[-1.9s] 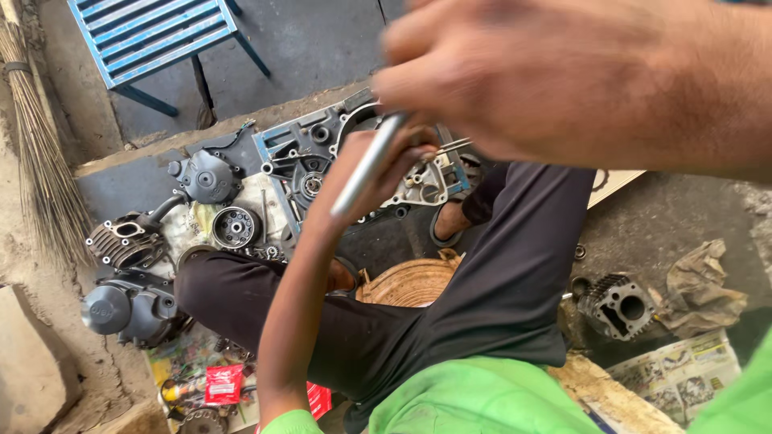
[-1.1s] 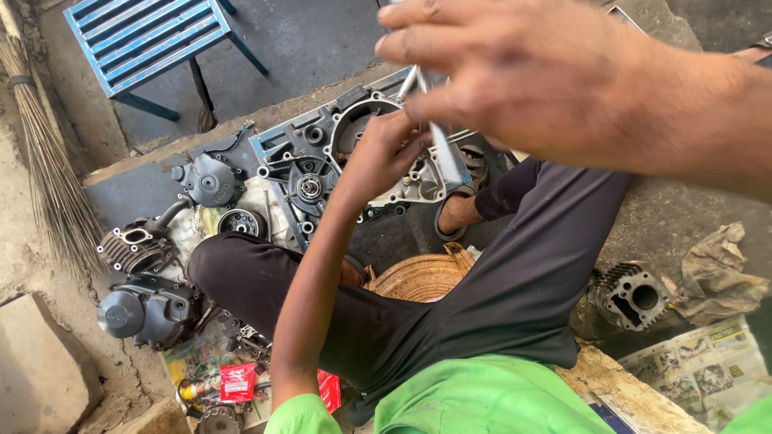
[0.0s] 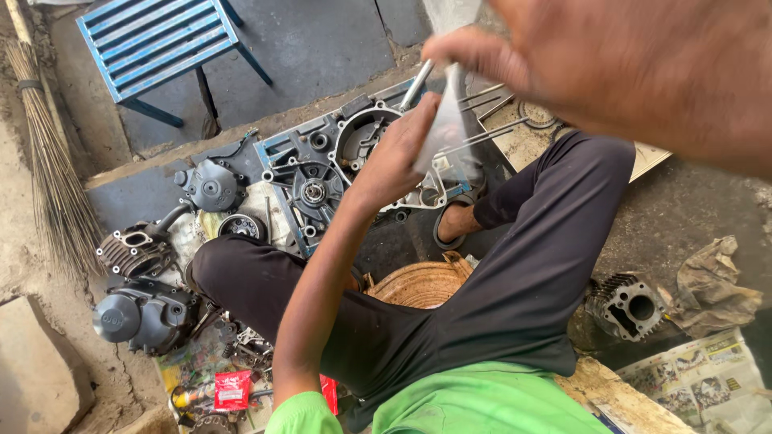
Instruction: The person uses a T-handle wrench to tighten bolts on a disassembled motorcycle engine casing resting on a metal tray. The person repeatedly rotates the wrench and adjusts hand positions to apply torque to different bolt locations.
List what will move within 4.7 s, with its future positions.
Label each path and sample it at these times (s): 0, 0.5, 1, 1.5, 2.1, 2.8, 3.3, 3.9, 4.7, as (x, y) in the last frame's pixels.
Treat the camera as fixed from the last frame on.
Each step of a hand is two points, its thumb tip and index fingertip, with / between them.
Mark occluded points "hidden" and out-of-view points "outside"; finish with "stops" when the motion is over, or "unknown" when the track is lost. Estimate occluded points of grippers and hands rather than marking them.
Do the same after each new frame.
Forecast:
silver T-handle wrench: (454, 82) (462, 83) (465, 65) (472, 69) (466, 68) (446, 78) (457, 113) (441, 141) (455, 137)
left hand: (454, 125)/(451, 118) (458, 120)/(458, 117) (460, 111)/(459, 101) (466, 108)/(464, 100) (462, 108)/(462, 106) (450, 123)/(455, 124) (439, 145)/(446, 135) (445, 166)/(455, 146) (447, 173)/(451, 141)
right hand: (476, 75)/(518, 1) (466, 48)/(456, 26) (465, 37)/(561, 21) (460, 53)/(554, 29) (471, 65)/(480, 27) (490, 85)/(461, 77) (393, 92)/(444, 88) (480, 141)/(441, 122) (450, 165)/(446, 62)

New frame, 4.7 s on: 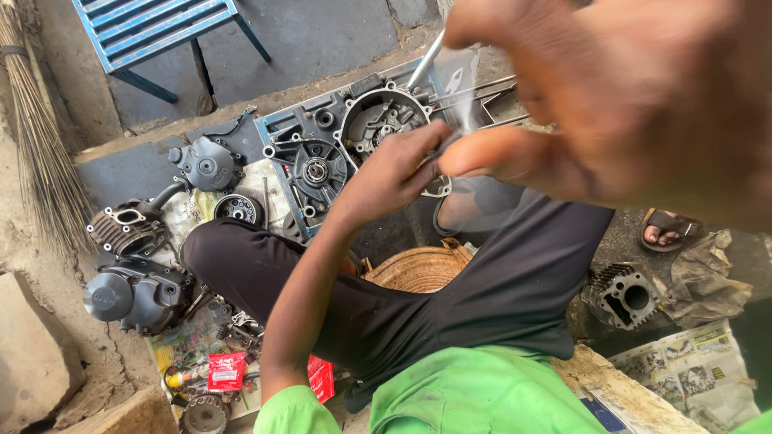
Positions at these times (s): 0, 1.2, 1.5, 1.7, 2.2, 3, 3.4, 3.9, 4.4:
silver T-handle wrench: (466, 128) (461, 109) (439, 126) (437, 126) (466, 127) (464, 131) (457, 129) (436, 134) (444, 123)
left hand: (452, 165)/(457, 132) (450, 156)/(455, 139) (445, 153)/(446, 122) (448, 154)/(444, 120) (450, 153)/(446, 132) (430, 153)/(443, 130) (320, 86)/(291, 76) (323, 86)/(308, 99) (316, 90)/(311, 103)
right hand: (467, 159)/(468, 45) (449, 136)/(489, 70) unknown

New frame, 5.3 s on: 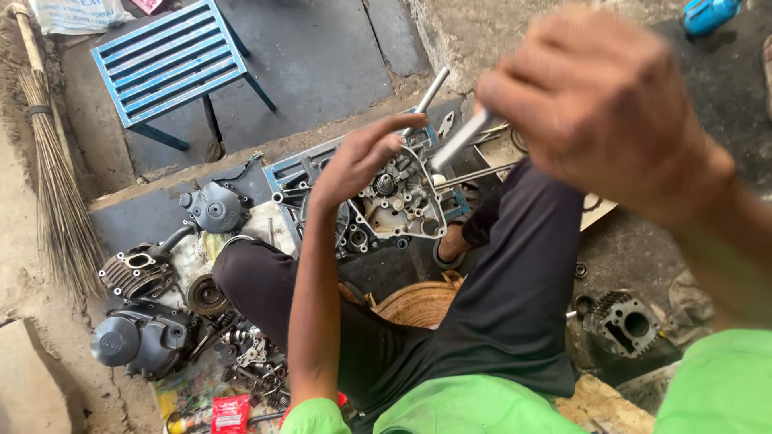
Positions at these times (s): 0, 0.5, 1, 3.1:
silver T-handle wrench: (482, 121) (437, 84) (452, 63) (441, 40)
left hand: (406, 140)/(421, 117) (426, 129)/(434, 115) (450, 100)/(446, 98) (443, 85)/(443, 78)
right hand: (507, 98)/(505, 93) (455, 70)/(441, 67) (458, 30)/(519, 22) (492, 8)/outside

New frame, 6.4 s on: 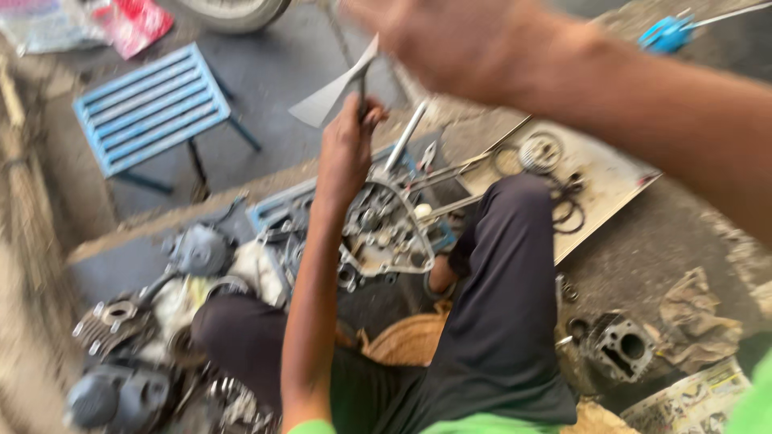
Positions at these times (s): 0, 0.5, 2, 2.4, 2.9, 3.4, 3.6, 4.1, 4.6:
silver T-handle wrench: (359, 72) (360, 73) (361, 63) (359, 74) (356, 99) (347, 82) (348, 78) stops
left hand: (375, 111)/(373, 108) (376, 105)/(374, 104) (381, 103)/(379, 101) (379, 114)/(382, 120) (382, 149)/(335, 83) (386, 116)/(316, 41) (366, 116)/(334, 26) (372, 70)/(343, 20) (364, 75)/(352, 26)
right hand: (396, 36)/(365, 27) (375, 69)/(300, 68) (383, 57)/(347, 63) (383, 118)/(380, 73) (326, 94)/(366, 94) (365, 140)/(317, 93) (337, 117)/(312, 88) (310, 92)/(340, 79) (306, 75)/(337, 75)

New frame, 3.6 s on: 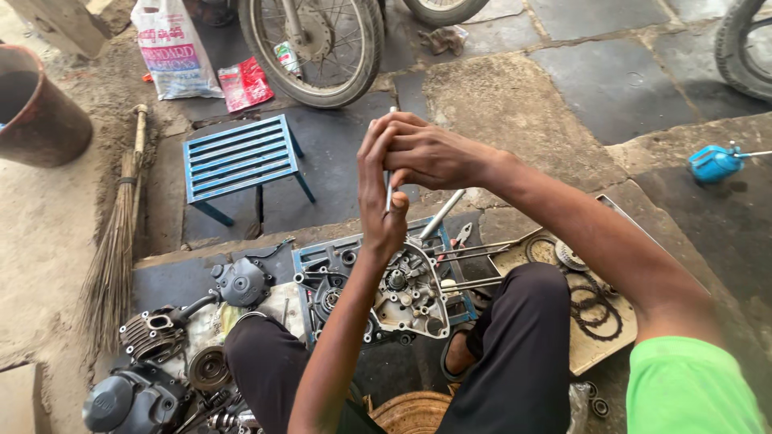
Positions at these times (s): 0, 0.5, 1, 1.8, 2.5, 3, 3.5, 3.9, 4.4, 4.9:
silver T-handle wrench: (391, 166) (396, 163) (395, 163) (404, 169) (374, 163) (351, 180) (359, 192) (357, 166) (352, 182) (347, 186)
left hand: (398, 197)/(388, 128) (410, 163)/(396, 124) (404, 166)/(402, 128) (410, 230)/(410, 216) (390, 228)/(388, 229) (369, 238)/(369, 235) (364, 239)/(370, 233) (377, 234)/(373, 225) (384, 239)/(373, 229) (379, 232)/(299, 154)
right hand: (375, 194)/(362, 169) (359, 172)/(385, 166) (359, 159)/(383, 162) (385, 169)/(371, 157) (363, 153)/(357, 156) (335, 173)/(335, 175) (346, 196)/(342, 196) (365, 174)/(366, 188) (298, 188)/(350, 198) (337, 222)/(307, 183)

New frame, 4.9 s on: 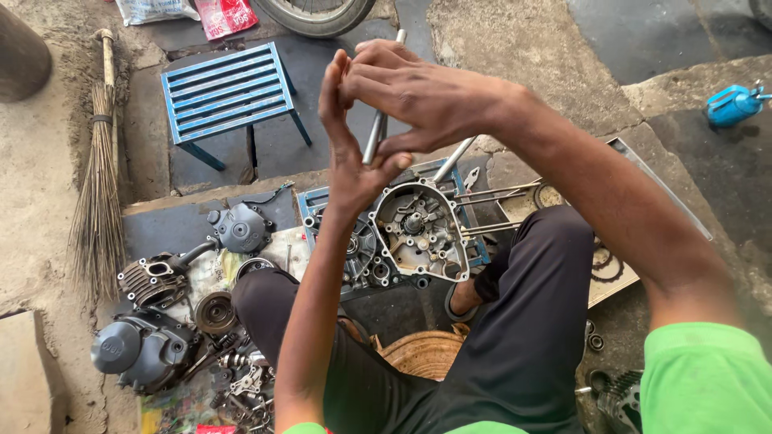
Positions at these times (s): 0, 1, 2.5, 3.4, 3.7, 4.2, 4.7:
silver T-handle wrench: (384, 106) (390, 98) (391, 83) (387, 106) (335, 188) (296, 178) (281, 237)
left hand: (420, 161)/(326, 65) (396, 111)/(403, 83) (375, 72)/(406, 58) (406, 159)/(400, 131) (360, 210)/(353, 206) (331, 225)/(328, 219) (336, 236)/(322, 198)
right hand: (371, 149)/(338, 101) (344, 119)/(363, 112) (347, 74)/(354, 68) (399, 110)/(374, 97) (337, 186)/(322, 185) (305, 196)/(291, 194) (285, 278)/(259, 244)

